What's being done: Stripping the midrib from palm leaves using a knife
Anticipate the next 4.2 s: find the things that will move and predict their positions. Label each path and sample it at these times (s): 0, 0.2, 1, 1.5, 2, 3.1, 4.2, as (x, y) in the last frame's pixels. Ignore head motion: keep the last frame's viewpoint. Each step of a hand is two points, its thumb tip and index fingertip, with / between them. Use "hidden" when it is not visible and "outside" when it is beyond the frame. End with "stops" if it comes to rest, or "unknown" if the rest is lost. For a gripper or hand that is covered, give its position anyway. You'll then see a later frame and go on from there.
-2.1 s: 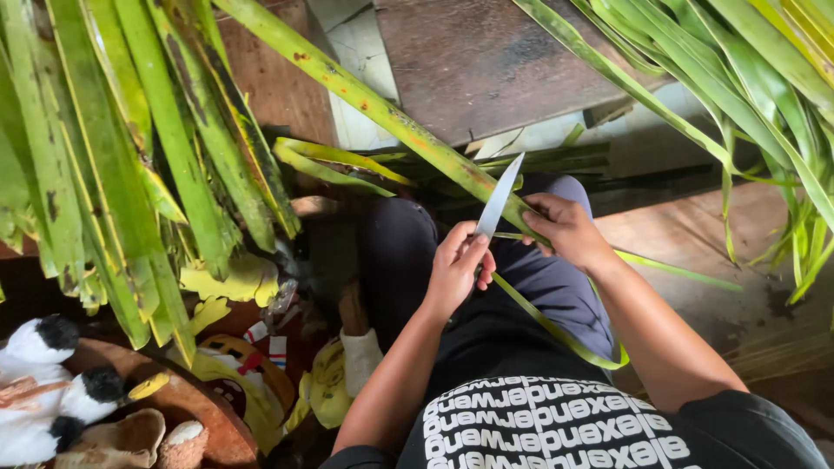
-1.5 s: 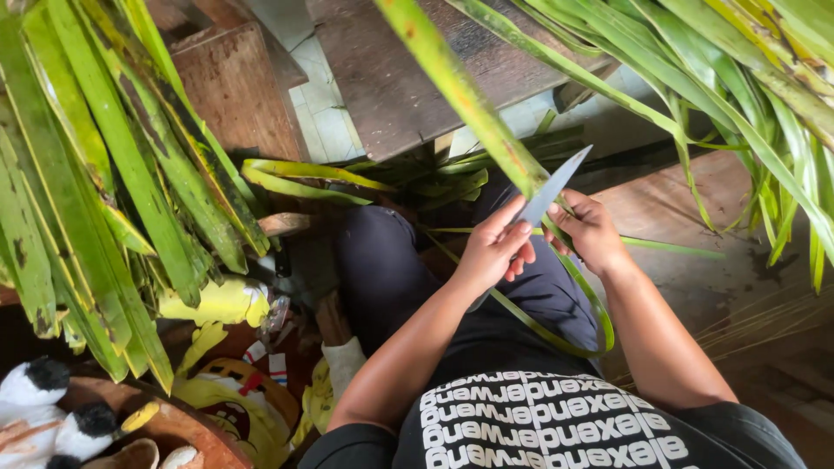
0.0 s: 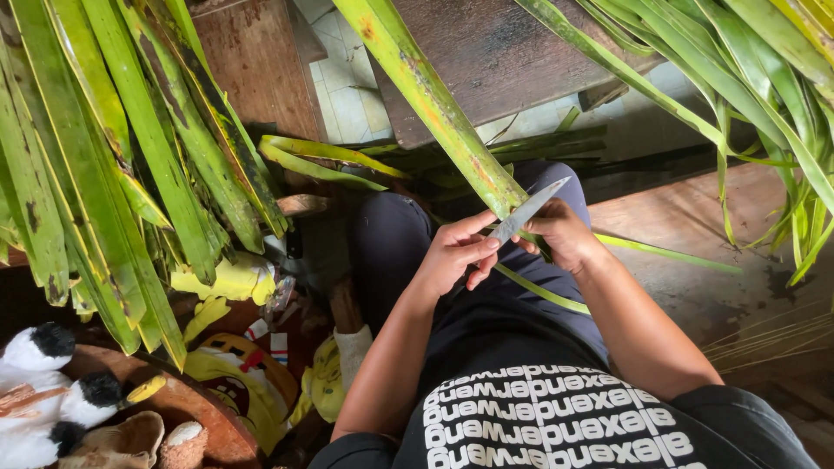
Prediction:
knife with a black handle: (508, 228) (505, 225) (507, 223) (509, 211) (501, 189) (477, 181) (484, 187)
green palm leaf with brown spots: (437, 111) (454, 111) (446, 115) (444, 117) (448, 119) (452, 125) (459, 135)
left hand: (494, 243)/(501, 208) (490, 242)/(499, 208) (487, 245)/(499, 215) (490, 235)/(492, 204) (484, 220)/(482, 189) (474, 194)/(468, 164) (481, 204)/(470, 167)
right hand: (519, 224)/(513, 221) (517, 219)/(512, 219) (518, 223)/(510, 227) (518, 219)/(511, 227) (514, 216)/(513, 232) (498, 186)/(484, 174) (499, 196)/(487, 173)

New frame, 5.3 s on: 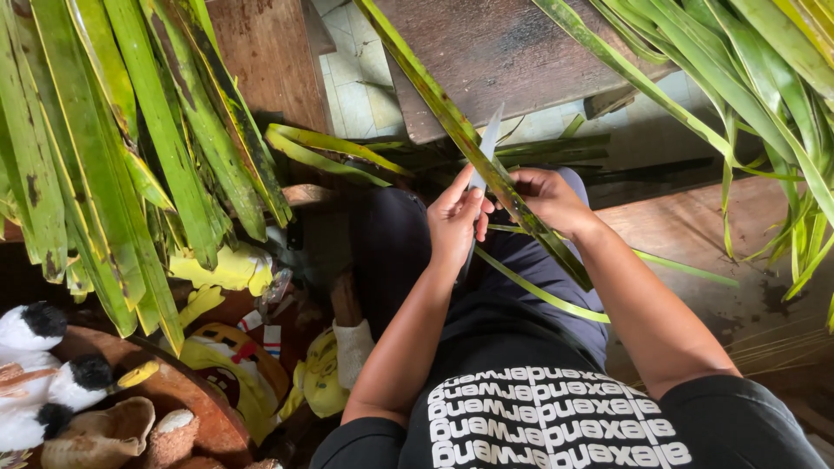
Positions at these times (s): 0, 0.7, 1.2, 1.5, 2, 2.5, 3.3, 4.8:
knife with a black handle: (480, 180) (492, 187) (483, 180) (494, 186) (499, 192) (479, 180) (500, 191) (470, 168)
green palm leaf with brown spots: (472, 147) (482, 148) (480, 150) (489, 154) (490, 165) (483, 162) (502, 170) (483, 168)
left hand: (480, 192)/(469, 163) (492, 199)/(482, 168) (486, 187)/(473, 158) (497, 198)/(486, 168) (500, 206)/(489, 176) (481, 188)/(467, 160) (504, 203)/(491, 169) (473, 177)/(460, 151)
right hand: (511, 208)/(503, 192) (517, 203)/(503, 181) (518, 208)/(511, 192) (513, 199)/(503, 177) (524, 210)/(506, 187) (519, 212)/(511, 194) (519, 205)/(510, 180) (486, 173)/(480, 165)

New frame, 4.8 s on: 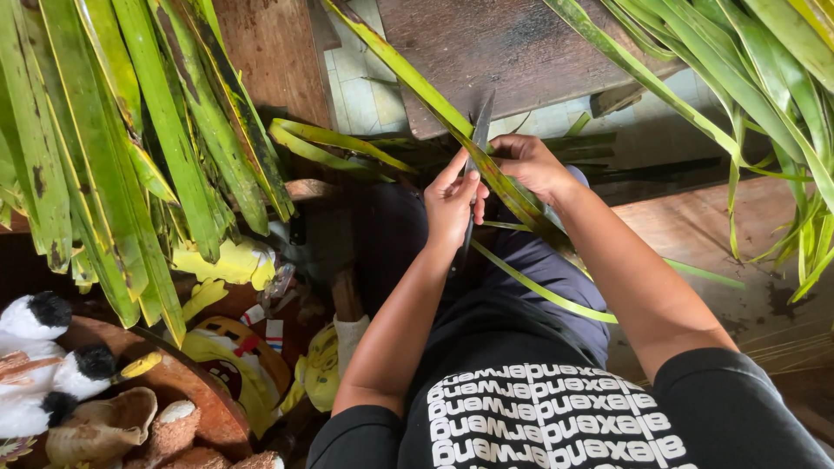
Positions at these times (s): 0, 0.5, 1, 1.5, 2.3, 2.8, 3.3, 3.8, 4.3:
green palm leaf with brown spots: (486, 164) (485, 166) (488, 170) (481, 167) (489, 172) (484, 172) (486, 170) (486, 173) (498, 177)
left hand: (476, 173)/(463, 147) (476, 172)/(461, 147) (480, 180)/(466, 152) (462, 164)/(445, 140) (484, 181)/(469, 153) (470, 169)/(455, 146) (469, 169)/(454, 146) (466, 169)/(449, 148) (488, 184)/(471, 156)
right hand: (488, 170)/(483, 161) (487, 166)/(482, 158) (492, 175)/(480, 164) (496, 186)/(494, 176) (488, 172)/(483, 157) (491, 178)/(487, 169) (501, 184)/(497, 174) (508, 185)/(502, 175) (496, 173)/(490, 160)

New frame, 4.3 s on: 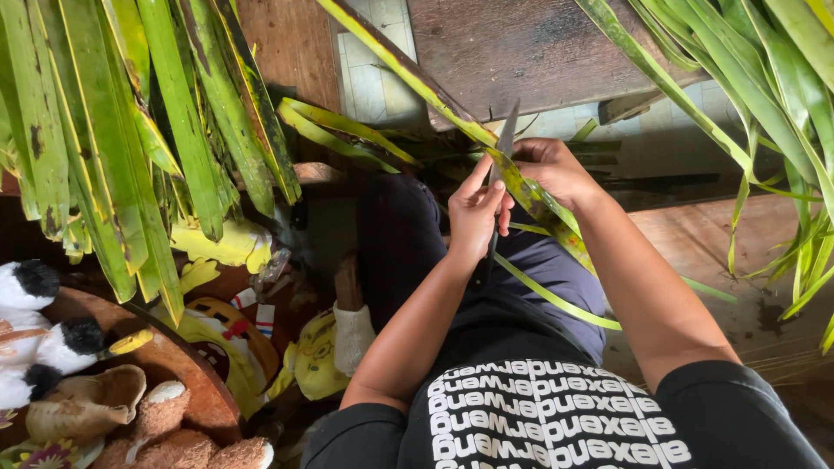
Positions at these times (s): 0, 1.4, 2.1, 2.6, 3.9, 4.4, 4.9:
knife with a black handle: (496, 173) (494, 168) (473, 152) (493, 167) (496, 164) (481, 154) (494, 166)
left hand: (502, 182)/(486, 152) (497, 176)/(484, 145) (476, 159)/(462, 133) (495, 177)/(483, 144) (499, 173)/(488, 143) (486, 164)/(471, 135) (495, 171)/(484, 140)

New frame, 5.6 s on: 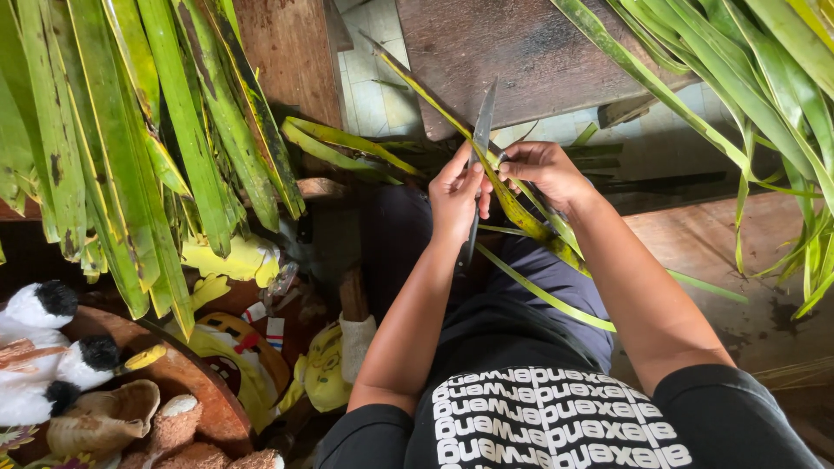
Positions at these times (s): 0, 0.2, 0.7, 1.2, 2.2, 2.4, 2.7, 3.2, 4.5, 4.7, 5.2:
knife with a black handle: (476, 156) (482, 162) (483, 160) (486, 161) (483, 160) (483, 159) (483, 158) (474, 154) (472, 155) (472, 157) (451, 155)
green palm leaf with brown spots: (507, 199) (508, 200) (510, 199) (513, 196) (518, 190) (518, 193) (518, 193) (516, 196) (513, 187) (515, 183) (505, 189)
left hand: (479, 166)/(469, 139) (485, 170)/(475, 140) (485, 170)/(472, 139) (487, 171)/(474, 139) (485, 172)/(472, 141) (486, 170)/(474, 137) (485, 167)/(471, 136) (476, 165)/(462, 136) (476, 166)/(464, 131) (477, 167)/(464, 134) (454, 167)/(446, 135)
right hand: (500, 170)/(499, 162) (500, 158)/(497, 153) (495, 169)/(494, 160) (497, 156)/(496, 147) (496, 166)/(493, 150) (492, 170)/(487, 152) (493, 173)/(490, 156) (491, 168)/(486, 153) (478, 150)/(478, 139) (480, 150)/(479, 141) (477, 154)/(477, 147)

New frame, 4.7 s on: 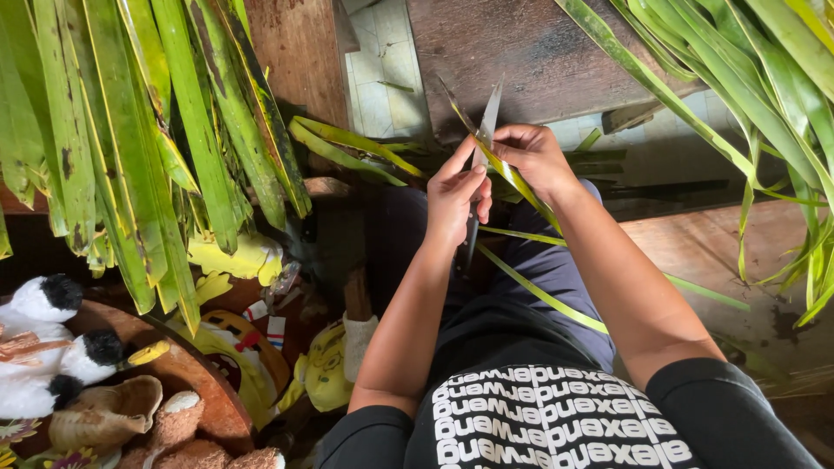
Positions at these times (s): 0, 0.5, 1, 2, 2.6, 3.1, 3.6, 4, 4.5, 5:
knife with a black handle: (478, 158) (457, 155) (425, 153) (465, 165) (490, 180) (499, 183) (492, 176) (486, 173) (478, 172) (461, 168)
left hand: (482, 168)/(470, 135) (460, 167)/(453, 135) (424, 190)/(398, 135) (466, 172)/(452, 137) (491, 191)/(484, 156) (497, 199)/(489, 158) (490, 191)/(481, 152) (486, 190)/(476, 153) (479, 187)/(466, 151) (464, 179)/(431, 138)
right hand: (486, 151)/(485, 142) (483, 155)/(483, 148) (479, 149)/(478, 142) (494, 176)/(492, 170) (497, 175)/(496, 173) (501, 173)/(499, 174) (506, 176)/(503, 176) (504, 176)/(501, 174) stops

